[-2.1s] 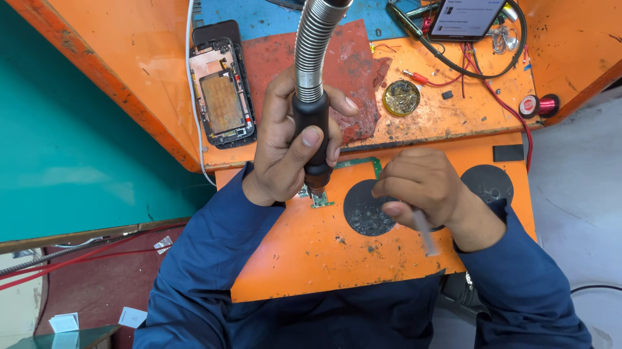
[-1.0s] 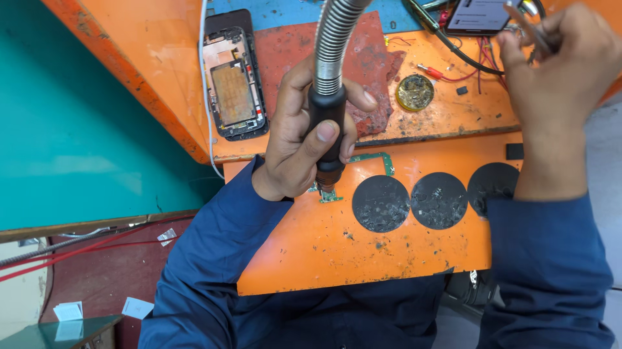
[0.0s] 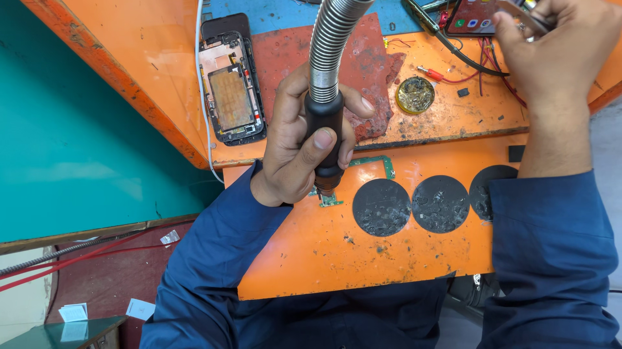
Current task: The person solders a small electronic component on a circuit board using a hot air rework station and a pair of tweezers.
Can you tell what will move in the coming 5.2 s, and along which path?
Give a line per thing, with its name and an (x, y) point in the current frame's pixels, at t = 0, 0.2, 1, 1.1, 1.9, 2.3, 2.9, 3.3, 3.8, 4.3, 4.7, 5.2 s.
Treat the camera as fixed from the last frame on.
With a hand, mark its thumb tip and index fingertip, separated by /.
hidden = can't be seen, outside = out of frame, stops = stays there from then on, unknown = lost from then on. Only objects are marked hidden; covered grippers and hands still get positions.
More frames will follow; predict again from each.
metal tweezers: (527, 19) (503, 22) (501, 42) (488, 58) (530, 15) (469, 75) (450, 72) (474, 64) (498, 64) (500, 92) (395, 154) (388, 180)
right hand: (510, 36)/(530, 45) (484, 39)/(513, 42) (494, 34)/(507, 49) (491, 37)/(496, 42) (532, 3)/(540, 17) (465, 80)/(496, 60) (452, 95)/(464, 81) (468, 87)/(474, 84) (500, 76)/(498, 89) (508, 87)/(485, 107) (386, 168)/(393, 141) (367, 191)/(384, 185)

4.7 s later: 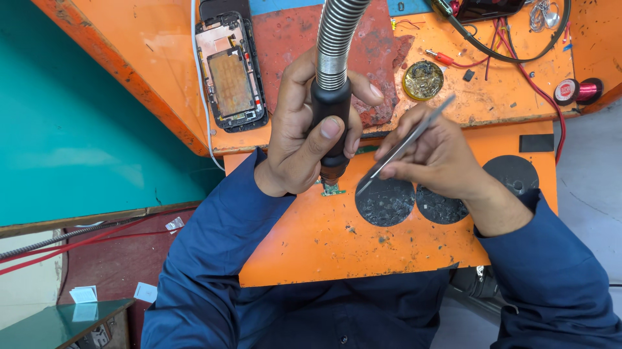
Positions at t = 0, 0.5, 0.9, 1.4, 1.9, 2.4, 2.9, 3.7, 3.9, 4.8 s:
metal tweezers: (406, 143) (398, 170) (398, 172) (398, 174) (394, 176) stops
right hand: (396, 158)/(404, 130) (376, 182)/(393, 176) (375, 184)/(395, 177) (372, 184)/(395, 178) (369, 187)/(392, 180) stops

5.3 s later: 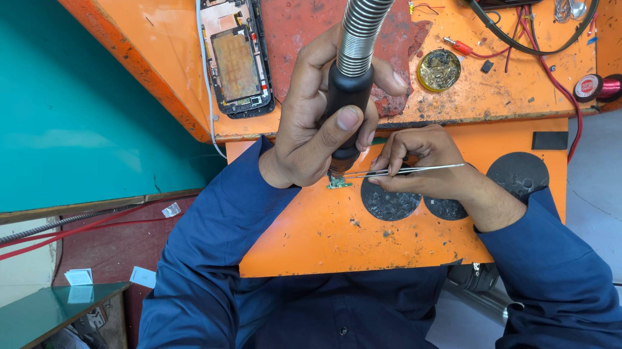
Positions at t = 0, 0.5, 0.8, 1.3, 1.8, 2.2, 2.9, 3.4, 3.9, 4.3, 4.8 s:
metal tweezers: (403, 171) (403, 171) (403, 170) (403, 171) (404, 170) (404, 170) (550, 146) (548, 66) (548, 66) (572, 138) (413, 169)
right hand: (375, 181)/(403, 173) (375, 181)/(403, 173) (375, 181)/(402, 172) (374, 180)/(403, 173) (376, 179)/(403, 173) (376, 179)/(404, 173) (508, 117)/(497, 105) (577, 47)/(555, 36) (576, 48)/(556, 29) (566, 82)/(546, 77) (390, 182)/(397, 177)

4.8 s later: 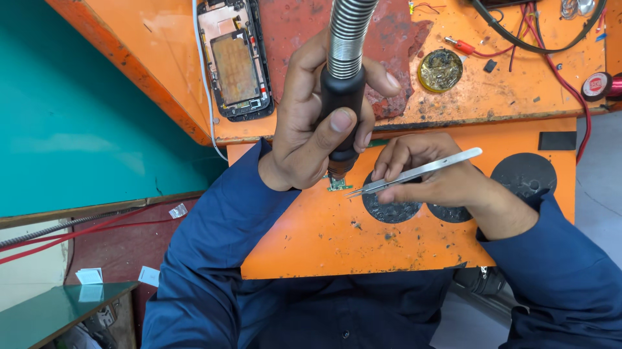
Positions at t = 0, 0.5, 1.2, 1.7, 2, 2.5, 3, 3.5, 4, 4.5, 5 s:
right hand: (390, 186)/(398, 181) (386, 190)/(394, 182) (386, 197)/(386, 187) (388, 191)/(390, 180) (389, 194)/(387, 184) (383, 187)/(392, 178) (376, 187)/(390, 182) stops

